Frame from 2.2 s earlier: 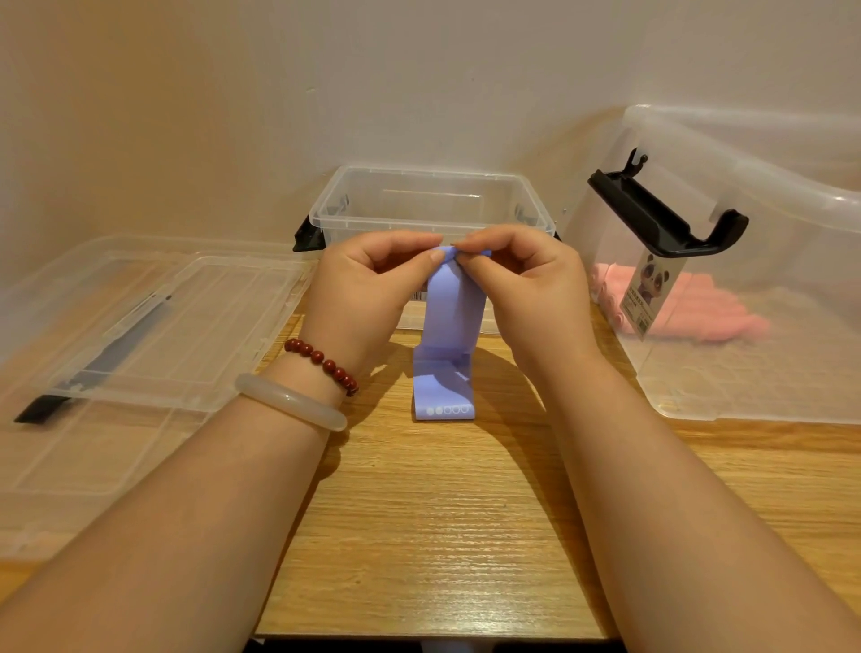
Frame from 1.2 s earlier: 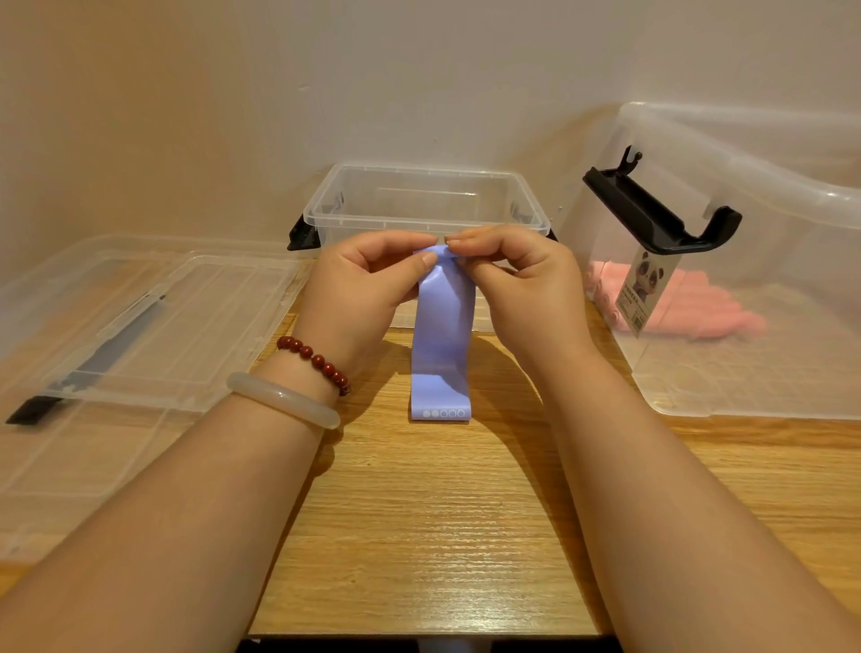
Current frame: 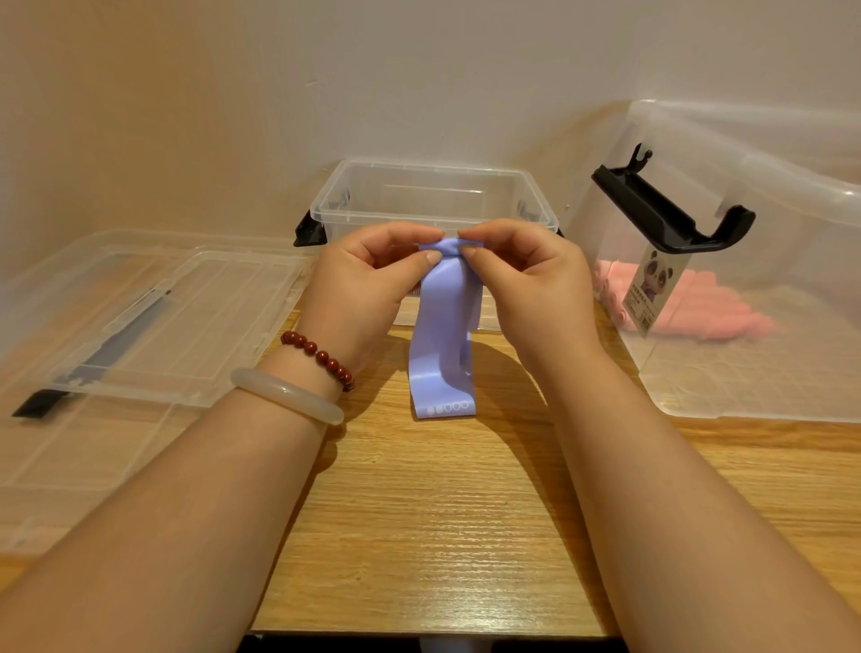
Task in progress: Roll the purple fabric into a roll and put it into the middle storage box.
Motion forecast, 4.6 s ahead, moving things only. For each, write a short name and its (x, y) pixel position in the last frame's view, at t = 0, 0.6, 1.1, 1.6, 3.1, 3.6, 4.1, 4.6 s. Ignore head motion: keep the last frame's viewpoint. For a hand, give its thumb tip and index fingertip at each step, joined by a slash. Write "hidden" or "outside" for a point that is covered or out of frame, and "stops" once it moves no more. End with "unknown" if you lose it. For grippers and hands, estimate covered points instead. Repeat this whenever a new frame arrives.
left hand: (433, 255)/(441, 231) (433, 251)/(440, 228) (427, 247)/(435, 225) (433, 249)/(440, 231) (426, 245)/(433, 225) (429, 247)/(436, 227) (429, 245)/(433, 219) (427, 239)/(431, 212)
right hand: (467, 248)/(462, 234) (462, 243)/(460, 233) (452, 240)/(459, 224) (465, 245)/(462, 235) (457, 247)/(460, 223) (466, 248)/(462, 236) (462, 243)/(464, 234) (461, 244)/(461, 231)

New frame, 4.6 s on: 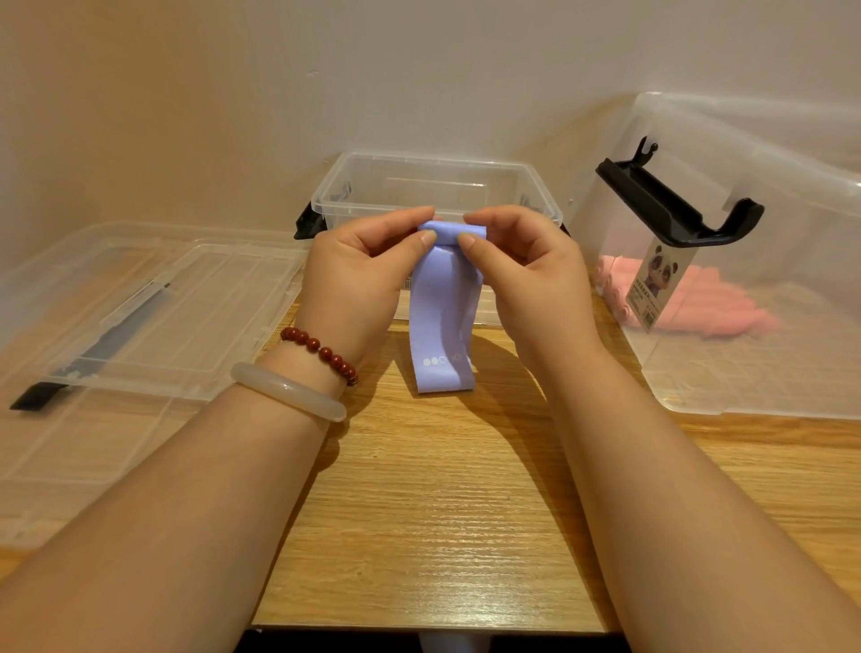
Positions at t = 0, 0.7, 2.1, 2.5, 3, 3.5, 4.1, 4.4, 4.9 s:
purple fabric band: (444, 306) (454, 293) (448, 290) (444, 288) (454, 289) (450, 281) (447, 280) (454, 283) (451, 274)
right hand: (464, 237)/(464, 224) (477, 231)/(477, 209) (466, 237)/(469, 213) (465, 242)/(466, 217) (467, 241)/(470, 222) (472, 234)/(471, 209) (468, 240)/(468, 214) (468, 233)/(468, 222) (465, 236)/(473, 213)

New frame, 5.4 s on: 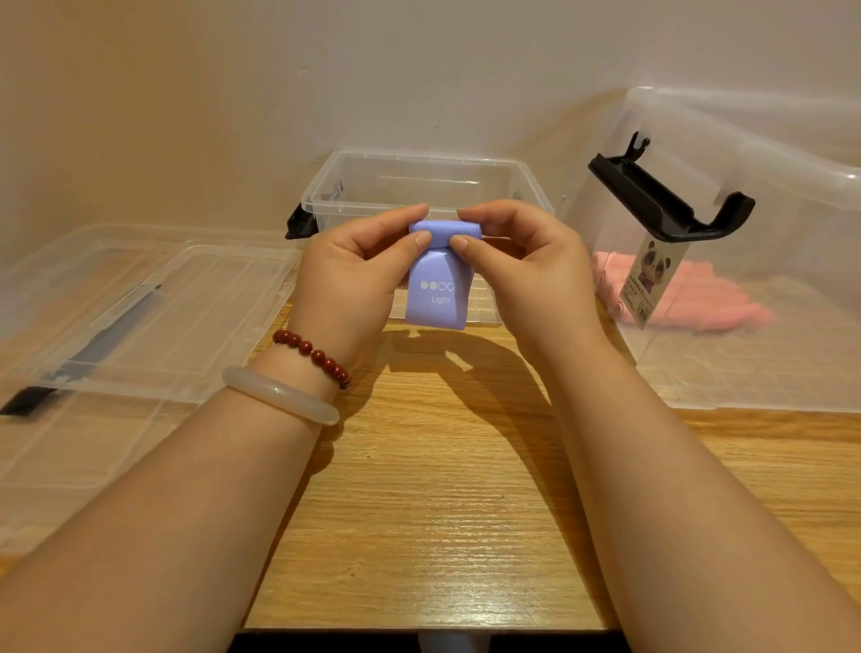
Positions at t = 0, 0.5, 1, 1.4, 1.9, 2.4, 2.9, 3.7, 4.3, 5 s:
purple fabric band: (440, 271) (445, 266) (445, 267) (441, 262) (447, 256) (450, 254) (447, 248) (445, 242) (445, 241) (438, 243)
left hand: (425, 235)/(430, 203) (429, 241)/(434, 212) (432, 245)/(426, 192) (427, 240)/(433, 207) (427, 240)/(434, 208) (431, 250)/(435, 208) (428, 248)/(435, 215) (430, 249)/(433, 223) stops
right hand: (454, 240)/(458, 216) (459, 241)/(459, 219) (456, 238)/(459, 222) (452, 233)/(455, 219) (459, 239)/(463, 226) (459, 239)/(462, 226) (459, 232)/(459, 221) (453, 243)/(457, 225) (456, 246)/(459, 227) (445, 254)/(436, 221)

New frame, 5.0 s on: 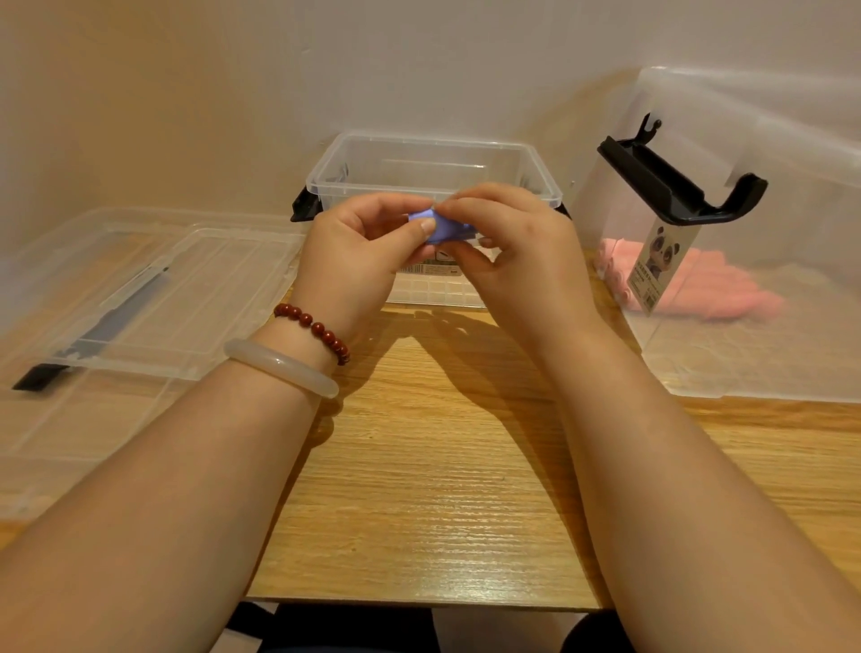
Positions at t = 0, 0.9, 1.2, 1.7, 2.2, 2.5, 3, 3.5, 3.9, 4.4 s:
purple fabric band: (443, 226) (460, 143) (460, 99) (442, 89) (441, 120) (415, 167) (383, 207) (380, 213) (373, 216) (374, 230)
left hand: (428, 223)/(434, 205) (414, 146)/(425, 153) (399, 110)/(406, 113) (362, 103)/(374, 104) (366, 123)/(378, 122) (347, 129)/(370, 120) (333, 143)/(364, 117) (334, 144)/(363, 122) stops
right hand: (450, 237)/(441, 203) (467, 153)/(464, 126) (468, 113)/(464, 93) (452, 95)/(447, 102) (450, 129)/(448, 132) (424, 167)/(429, 173) (402, 208)/(401, 216) (388, 217)/(389, 226) (384, 215)/(386, 226) (376, 228)/(378, 232)

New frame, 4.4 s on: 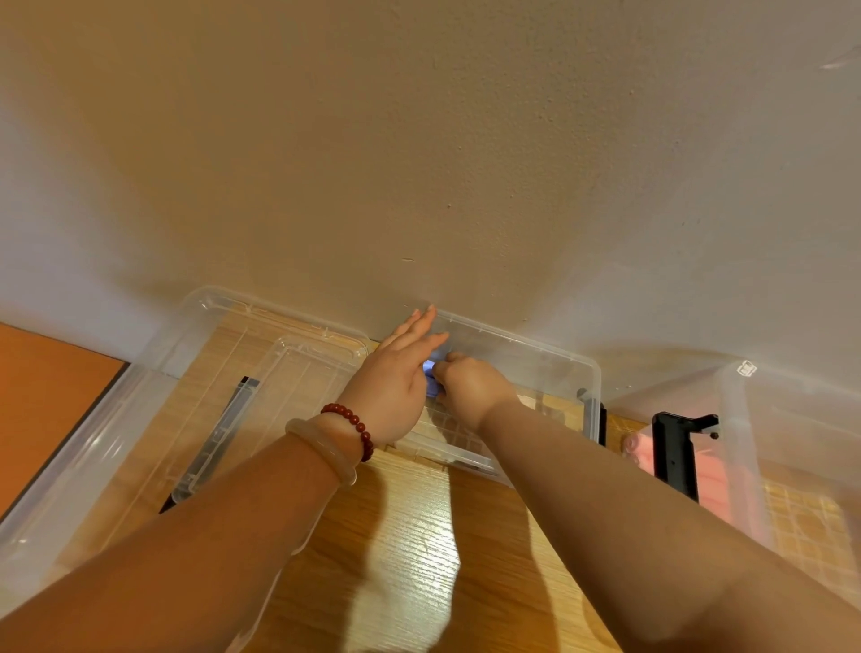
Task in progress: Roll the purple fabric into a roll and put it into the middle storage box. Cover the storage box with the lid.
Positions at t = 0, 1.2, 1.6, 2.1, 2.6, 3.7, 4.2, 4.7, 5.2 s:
small clear plastic lid: (285, 415) (285, 415) (285, 415) (285, 415) (285, 415) (277, 432) (267, 398) (299, 354) (410, 396)
left hand: (411, 358)/(446, 326) (419, 355)/(444, 322) (390, 343)/(413, 317) (374, 339)/(394, 314) (322, 359)/(343, 331) (240, 435)/(271, 393) (162, 376)/(226, 323) (235, 344)/(248, 264) (320, 400)/(343, 337)
right hand: (435, 384)/(437, 373) (445, 365)/(453, 368) (421, 351)/(431, 360) (393, 352)/(403, 354) (353, 375)/(358, 387) (258, 523)/(263, 459) (271, 515)/(260, 440) (319, 424)/(377, 374) (474, 436)/(517, 387)

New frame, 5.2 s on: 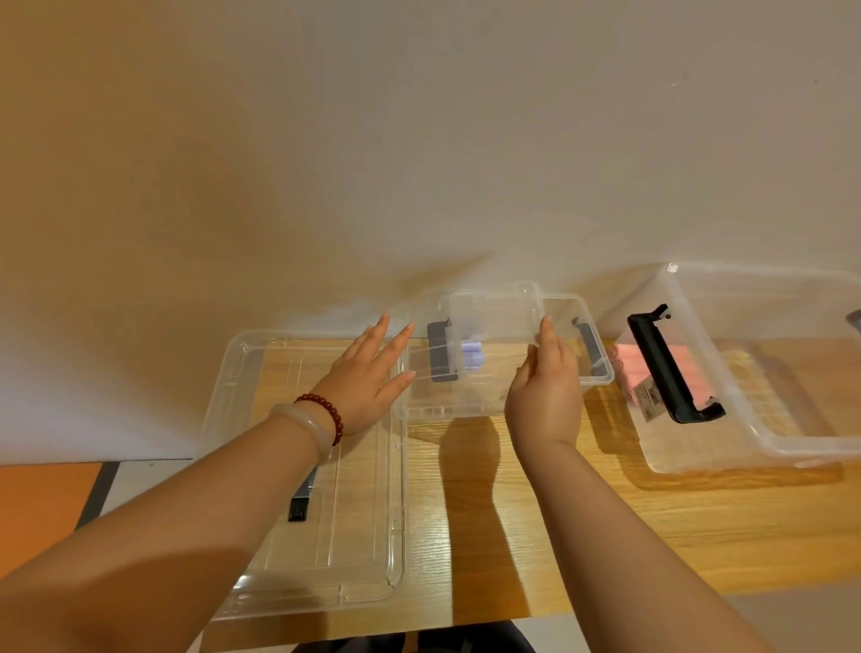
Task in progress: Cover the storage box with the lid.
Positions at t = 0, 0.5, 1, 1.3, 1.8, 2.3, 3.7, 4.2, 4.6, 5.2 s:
small clear plastic lid: (471, 349) (516, 342) (537, 335) (541, 330) (543, 331) (536, 332) (543, 326) stops
small black box latch: (440, 350) (440, 350) hidden hidden hidden (449, 339) (468, 316) (490, 310) (512, 305) (512, 305)
left hand: (411, 370)/(409, 322) (451, 360)/(446, 316) (484, 345)/(478, 306) (480, 339)/(475, 303) (468, 336)/(454, 300) (450, 344)/(432, 316) (461, 349)/(451, 311) (469, 323)/(465, 293) (545, 319)/(547, 296) (542, 330)/(542, 302)
right hand: (533, 352)/(549, 312) (585, 351)/(593, 319) (565, 322)/(583, 307) (549, 324)/(579, 301) (544, 322)/(573, 294) (466, 333)/(473, 301) (468, 330)/(462, 305) (493, 322)/(490, 304) (568, 328)/(581, 305) (555, 332)/(569, 307)

